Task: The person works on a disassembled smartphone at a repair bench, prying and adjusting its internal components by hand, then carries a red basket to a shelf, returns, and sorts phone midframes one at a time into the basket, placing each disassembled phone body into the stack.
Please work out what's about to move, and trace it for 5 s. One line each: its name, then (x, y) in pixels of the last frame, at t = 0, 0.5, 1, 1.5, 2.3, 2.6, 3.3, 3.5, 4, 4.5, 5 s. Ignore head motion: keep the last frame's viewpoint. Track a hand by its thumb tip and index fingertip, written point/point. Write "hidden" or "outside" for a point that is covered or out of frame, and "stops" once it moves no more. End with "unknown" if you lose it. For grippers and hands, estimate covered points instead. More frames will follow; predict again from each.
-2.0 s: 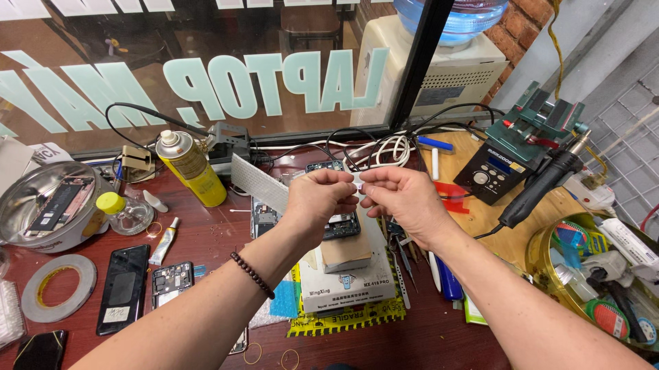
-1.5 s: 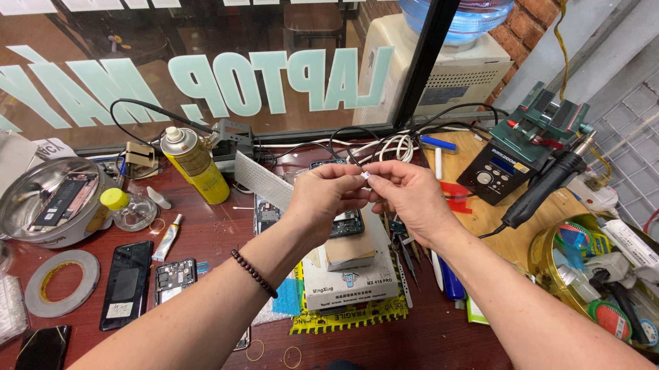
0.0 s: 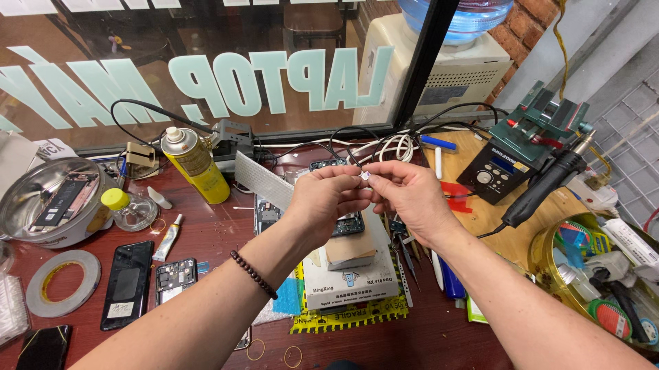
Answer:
right hand: (372, 177)/(363, 171) (370, 178)/(364, 172) (367, 181)/(362, 175) (367, 183)/(361, 177) (370, 183)/(364, 178) (373, 179)/(367, 176) (370, 183)/(366, 184) (370, 183)/(366, 184) (369, 184)/(366, 182) (361, 186)/(358, 182) (360, 187)/(362, 183)

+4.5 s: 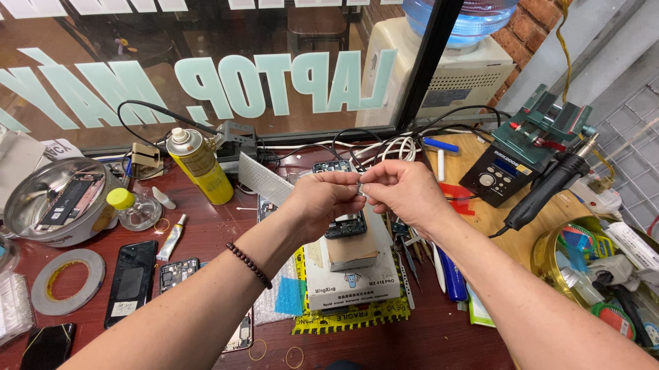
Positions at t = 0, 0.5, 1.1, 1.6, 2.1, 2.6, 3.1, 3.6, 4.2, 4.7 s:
opened black smartphone: (341, 200) (341, 200) (341, 200) (341, 200) (341, 200) (339, 196) (342, 194) (328, 180) (327, 150) (321, 153)
small SIM card tray: (360, 188) (362, 187) (360, 184) (359, 186) (364, 194) (362, 195) (362, 195) (368, 184) (367, 136) (373, 141)
left hand: (353, 188)/(358, 180) (355, 187)/(355, 175) (357, 191)/(352, 175) (357, 193)/(352, 180) (323, 201)/(321, 203) (333, 199)/(325, 208) (338, 201)/(326, 206) (322, 182)/(328, 186) (319, 159)/(330, 160) (323, 159)/(337, 157)
right hand: (364, 187)/(361, 184) (363, 188)/(365, 185) (363, 192)/(363, 186) (364, 188)/(363, 185) (366, 194)/(366, 191) (363, 195)/(363, 192) (363, 197)/(363, 194) (370, 184)/(370, 180) (375, 136)/(379, 133) (379, 139)/(384, 136)

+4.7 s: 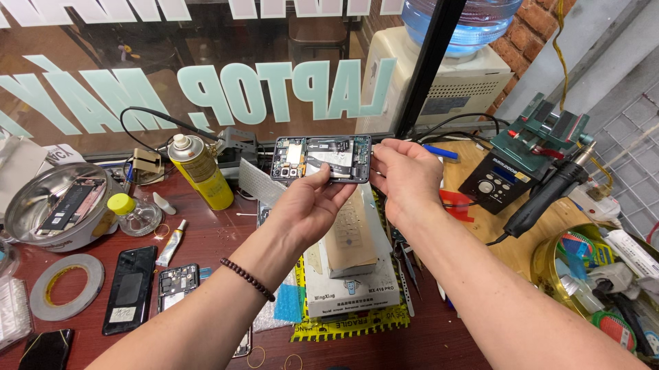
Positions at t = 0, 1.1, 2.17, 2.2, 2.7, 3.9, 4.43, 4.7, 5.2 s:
opened black smartphone: (321, 159) (321, 162) (357, 184) (357, 185) (355, 185) (352, 185) (352, 190) (345, 202) (347, 224)
small SIM card tray: (373, 148) (372, 149) (371, 141) (368, 142) (361, 137) hidden hidden hidden (377, 165)
left hand: (323, 165)/(337, 164) (325, 169)/(337, 169) (359, 148)/(352, 134) (359, 146)/(354, 128) (362, 149)/(364, 150) (357, 148)/(361, 150) (370, 150)/(369, 154) (370, 162)/(368, 167) (361, 181)/(361, 185)
right hand: (379, 146)/(383, 143) (374, 151)/(377, 149) (373, 148)/(375, 138) (370, 149)/(372, 138) (369, 138)/(367, 133) (360, 135)/(364, 136) (376, 135)/(382, 143) (380, 145)/(381, 154) (384, 160)/(375, 170)

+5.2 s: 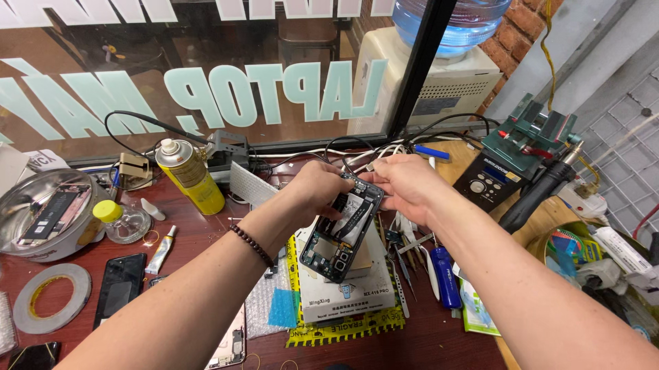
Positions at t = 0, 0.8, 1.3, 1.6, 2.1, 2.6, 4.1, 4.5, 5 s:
opened black smartphone: (342, 227) (343, 224) (351, 200) stops
small SIM card tray: (371, 166) (357, 174) (359, 160) (357, 153) (360, 145) (354, 144) hidden hidden hidden
left hand: (355, 183)/(355, 187) (349, 184)/(351, 186) (349, 174)/(350, 168) (351, 168)/(357, 155) (355, 150)/(356, 158) (360, 148)/(362, 158) (353, 156)/(359, 149) (349, 156)/(355, 148) (345, 154)/(350, 149)
right hand: (377, 162)/(369, 171) (361, 168)/(358, 176) (365, 152)/(362, 162) (363, 146)/(358, 155) (366, 140)/(360, 135) (359, 143)/(362, 144) (362, 146)/(361, 141) (358, 159)/(351, 145) (359, 165)/(354, 152)

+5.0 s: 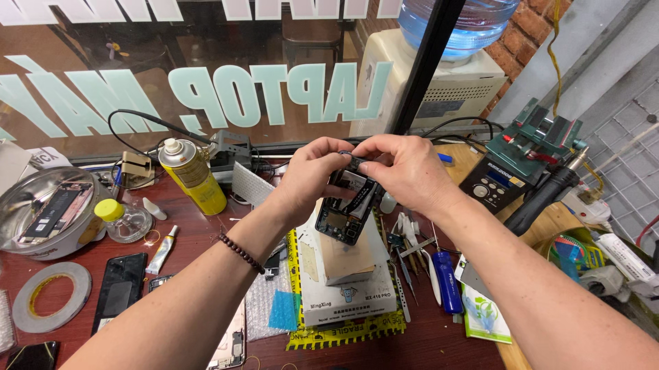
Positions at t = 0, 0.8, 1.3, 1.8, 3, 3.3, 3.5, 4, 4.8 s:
left hand: (349, 156)/(353, 151) (341, 153)/(342, 159) (344, 155)/(340, 162) (345, 143)/(345, 151) (330, 204)/(319, 201) (341, 225)/(333, 223) (351, 227)/(351, 218) stops
right hand: (362, 167)/(357, 155) (362, 158)/(358, 165) (354, 160)/(351, 160) (377, 161)/(374, 163) (368, 231)/(365, 225) stops

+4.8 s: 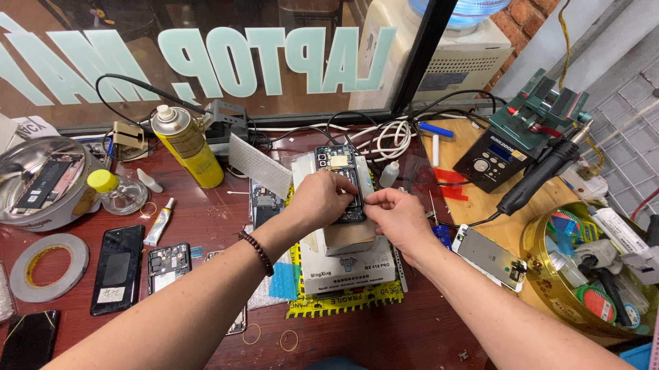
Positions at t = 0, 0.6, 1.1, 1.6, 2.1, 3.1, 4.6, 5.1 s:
left hand: (348, 198)/(354, 193) (347, 198)/(354, 193) (345, 198)/(352, 194) (342, 202)/(347, 192) (345, 212)/(346, 200) (337, 206)/(347, 199) (329, 165)/(327, 176) (215, 151)/(230, 158)
right hand: (365, 208)/(364, 203) (361, 208)/(364, 205) (360, 210)/(363, 206) (357, 210)/(360, 204) (362, 207)/(360, 200) (354, 208)/(359, 201) (365, 144)/(347, 162) (237, 114)/(211, 153)

